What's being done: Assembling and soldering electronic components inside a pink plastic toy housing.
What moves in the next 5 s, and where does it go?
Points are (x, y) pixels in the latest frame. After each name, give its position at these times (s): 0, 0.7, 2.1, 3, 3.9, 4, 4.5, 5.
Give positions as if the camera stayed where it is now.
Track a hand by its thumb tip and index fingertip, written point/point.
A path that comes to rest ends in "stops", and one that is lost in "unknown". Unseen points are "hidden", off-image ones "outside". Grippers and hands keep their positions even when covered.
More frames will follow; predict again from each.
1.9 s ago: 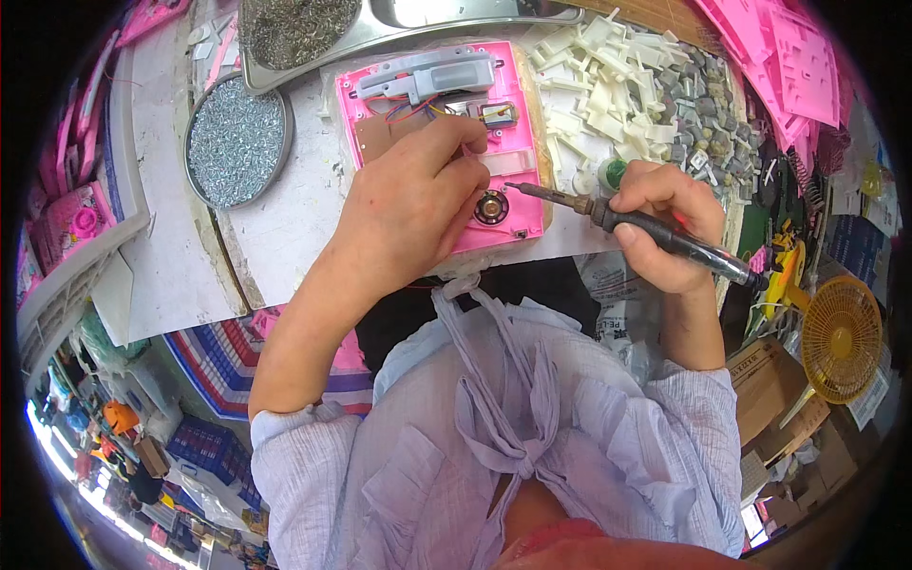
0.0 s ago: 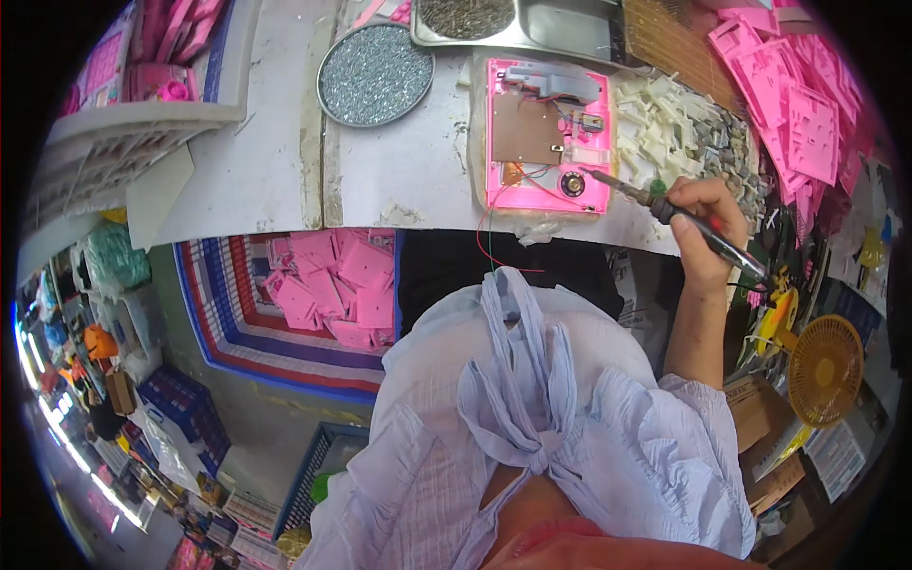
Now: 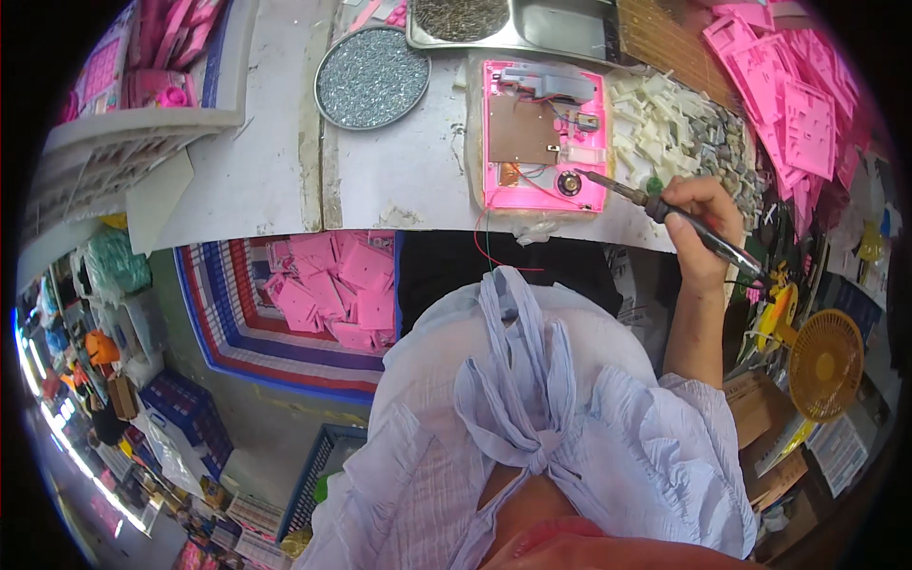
black soldering iron: (680, 221) (678, 257) (720, 263) hidden hidden hidden hidden hidden
left hand: (400, 364)/(404, 369) (346, 333)/(354, 338) (499, 217)/(536, 212) (456, 198)/(449, 200) (481, 279)/(482, 260) (483, 287)/(485, 267) (411, 363)/(403, 331) (417, 274)/(413, 250)
right hand: (666, 216)/(672, 194) (662, 247)/(668, 232) (715, 264)/(722, 242) (796, 277)/(791, 259) (499, 209)/(505, 195) (499, 209)/(505, 194) stops

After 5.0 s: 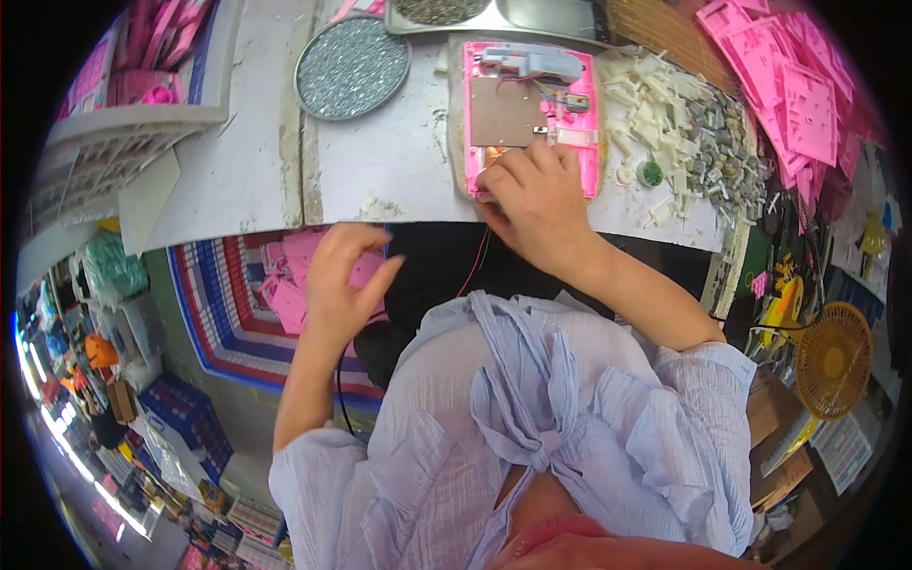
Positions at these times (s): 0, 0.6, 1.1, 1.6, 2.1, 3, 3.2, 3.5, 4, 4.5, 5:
pink toy housing with electronics: (532, 118) (522, 120) (528, 114) (537, 138) (537, 140) (544, 140) (547, 137) (533, 136) (535, 125) (528, 120) (536, 116)
pink plastic back cover: hidden hidden hidden hidden hidden hidden hidden (806, 120) (830, 143) (803, 125) (751, 103)
left hand: (401, 271)/(395, 246) (462, 208)/(468, 191) (520, 172)/(534, 149) (545, 120)/(560, 95) (553, 115)/(559, 99) (560, 91)/(558, 80) (562, 89)/(564, 72) (559, 85)/(566, 66) (563, 123)/(568, 106) (550, 139)/(569, 109) (568, 133)/(581, 91)
right hand: (492, 203)/(488, 182) (568, 174)/(576, 154) (555, 176)/(556, 154) (573, 108)/(594, 110) (577, 108)/(591, 113) (596, 104)/(607, 98) (796, 109)/(812, 102) (828, 144)/(832, 143) (854, 182)/(854, 183) (832, 177)/(837, 177) (789, 164)/(804, 162)

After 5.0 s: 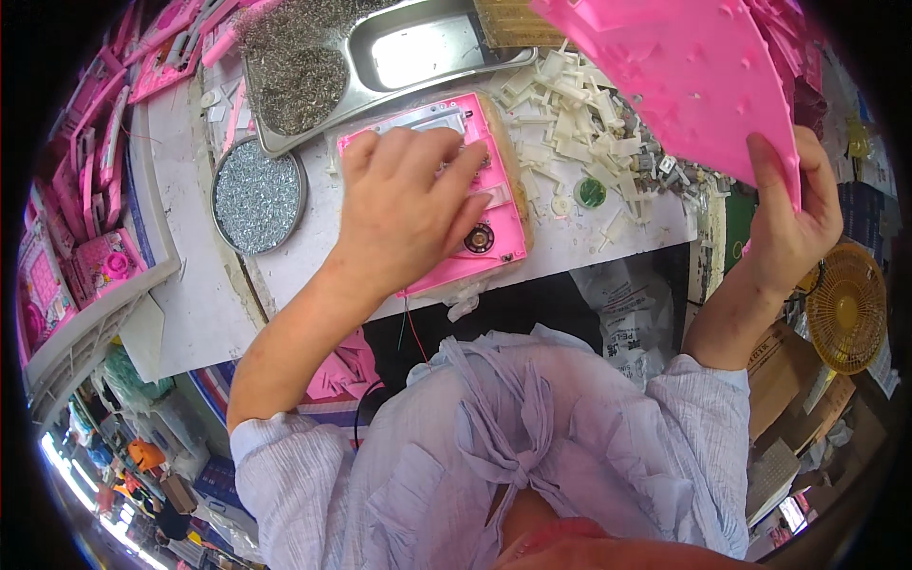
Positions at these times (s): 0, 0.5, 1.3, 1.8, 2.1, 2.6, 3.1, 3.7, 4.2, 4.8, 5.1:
pink toy housing with electronics: (433, 194) (437, 242) (430, 194) (431, 194) (431, 190) (429, 196) (426, 209) stops
pink plastic back cover: (684, 74) (379, 130) (606, 129) (606, 131) (604, 133) (600, 127) (445, 184) (432, 195) (433, 196) (426, 196) (429, 204)
left hand: (474, 198)/(471, 145) (328, 119)/(357, 78) (507, 226)/(495, 161) (512, 238)/(482, 173) (517, 230)/(482, 155) (476, 230)/(462, 167) (423, 255)/(375, 184) (411, 264)/(363, 206) (399, 263)/(365, 198) (277, 213)/(266, 203) (269, 206)/(265, 205)
right hand: (749, 140)/(768, 134) (534, 102)/(532, 4) (692, 172)/(689, 122) (691, 179)/(690, 124) (688, 180)/(686, 127) (681, 177)/(679, 125) (511, 209)/(519, 146) (500, 243)/(473, 169) (501, 236)/(477, 167) (484, 197)/(500, 166) (280, 174)/(275, 163)

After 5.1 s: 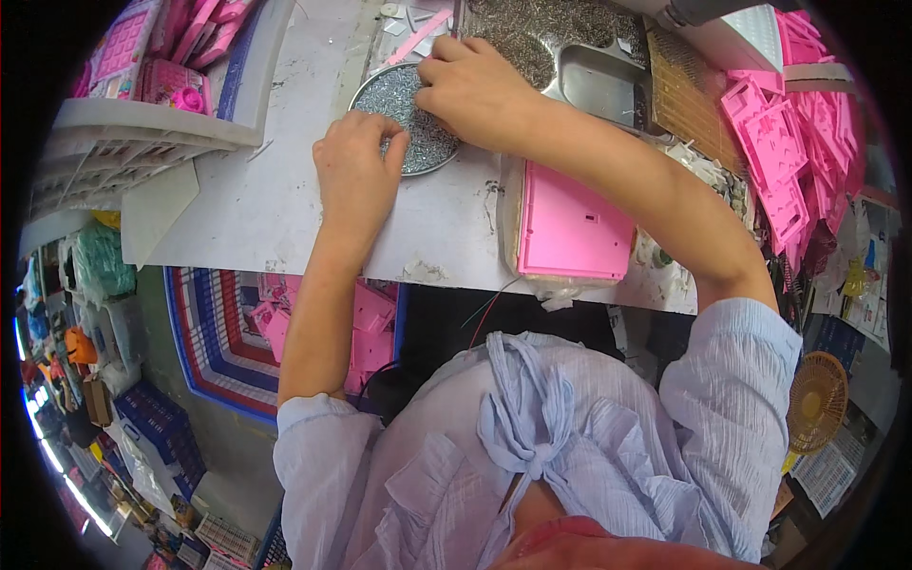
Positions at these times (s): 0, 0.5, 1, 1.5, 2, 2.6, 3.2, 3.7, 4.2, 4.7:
left hand: (401, 137)/(396, 133) (386, 111)/(376, 115) (385, 101)/(383, 96) (495, 182)/(492, 146) (520, 147)/(511, 147) (451, 118)/(440, 112) (573, 210)/(578, 201) (601, 246)/(610, 237) (523, 181)/(526, 159) (416, 106)/(404, 97)
right hand: (437, 114)/(436, 102) (573, 87)/(581, 78) (622, 142)/(625, 138) (523, 188)/(523, 171) (649, 205)/(652, 197) (623, 210)/(629, 201) (650, 206)/(649, 189) (677, 224)/(682, 209) (746, 156)/(757, 139) unknown

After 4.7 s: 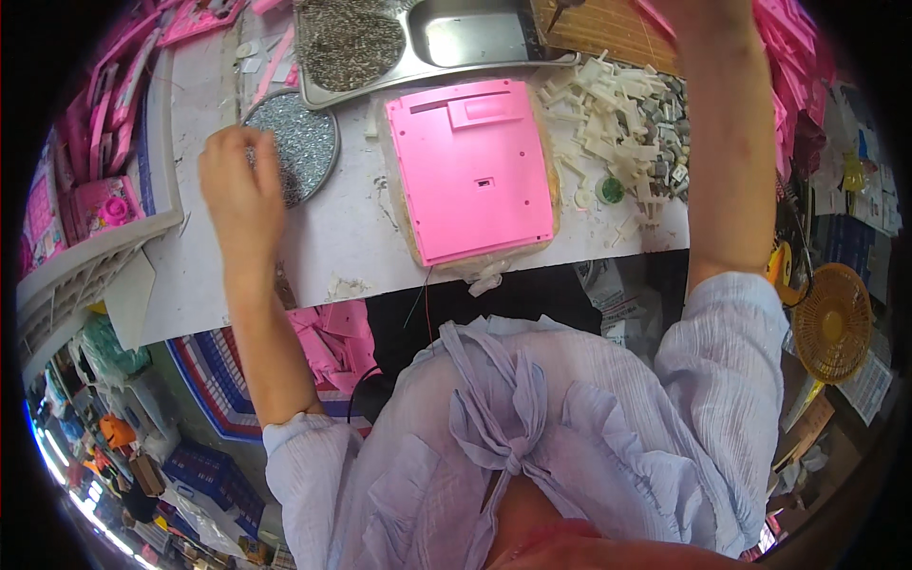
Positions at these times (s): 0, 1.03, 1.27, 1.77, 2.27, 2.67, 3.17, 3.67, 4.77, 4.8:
gray electric screwdriver: hidden (714, 186) (742, 192) (712, 280) (687, 256) (691, 168) (650, 9) (682, 57) outside outside
left hand: (281, 138)/(269, 134) (353, 164)/(339, 142) (293, 145)/(284, 131) (480, 233)/(477, 225) (482, 231)/(473, 228) (484, 233)/(473, 233) (483, 233)/(475, 235) (471, 222)/(471, 208) (296, 148)/(291, 149) (297, 146)/(291, 148)

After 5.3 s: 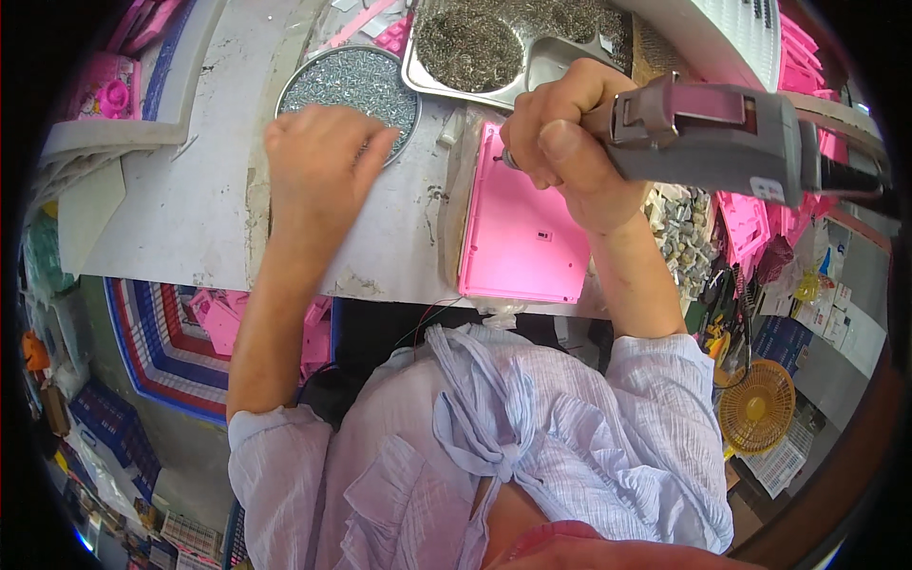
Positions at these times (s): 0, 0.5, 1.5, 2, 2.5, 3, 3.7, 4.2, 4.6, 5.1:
pink toy housing with electronics: (526, 222) (526, 222) (526, 222) (526, 217) (532, 218) (525, 213) (523, 217) (248, 355) hidden hidden
pink plastic back cover: (526, 219) (526, 219) (526, 219) (526, 214) (533, 215) (527, 208) (523, 214) (247, 352) hidden hidden
gray electric screwdriver: (677, 138) (734, 316) (648, 307) (650, 369) (717, 374) (765, 266) (779, 357) (804, 289) (795, 254) (801, 197)
left hand: (395, 140)/(381, 133) (471, 257)/(473, 242) (463, 265)/(452, 260) (457, 291)/(478, 256) (503, 248)/(532, 226) (521, 251)/(538, 229) (556, 181)/(560, 146) (255, 348)/(250, 359) (248, 302)/(246, 308) outside
right hand: (545, 128)/(557, 134) (747, 382)/(685, 309) (518, 321)/(531, 284) (537, 379)/(542, 336) (647, 376)/(637, 335) (709, 223)/(693, 217) (772, 358)/(746, 323) (780, 283)/(756, 255) (766, 251)/(749, 205) (753, 198)/(765, 138)

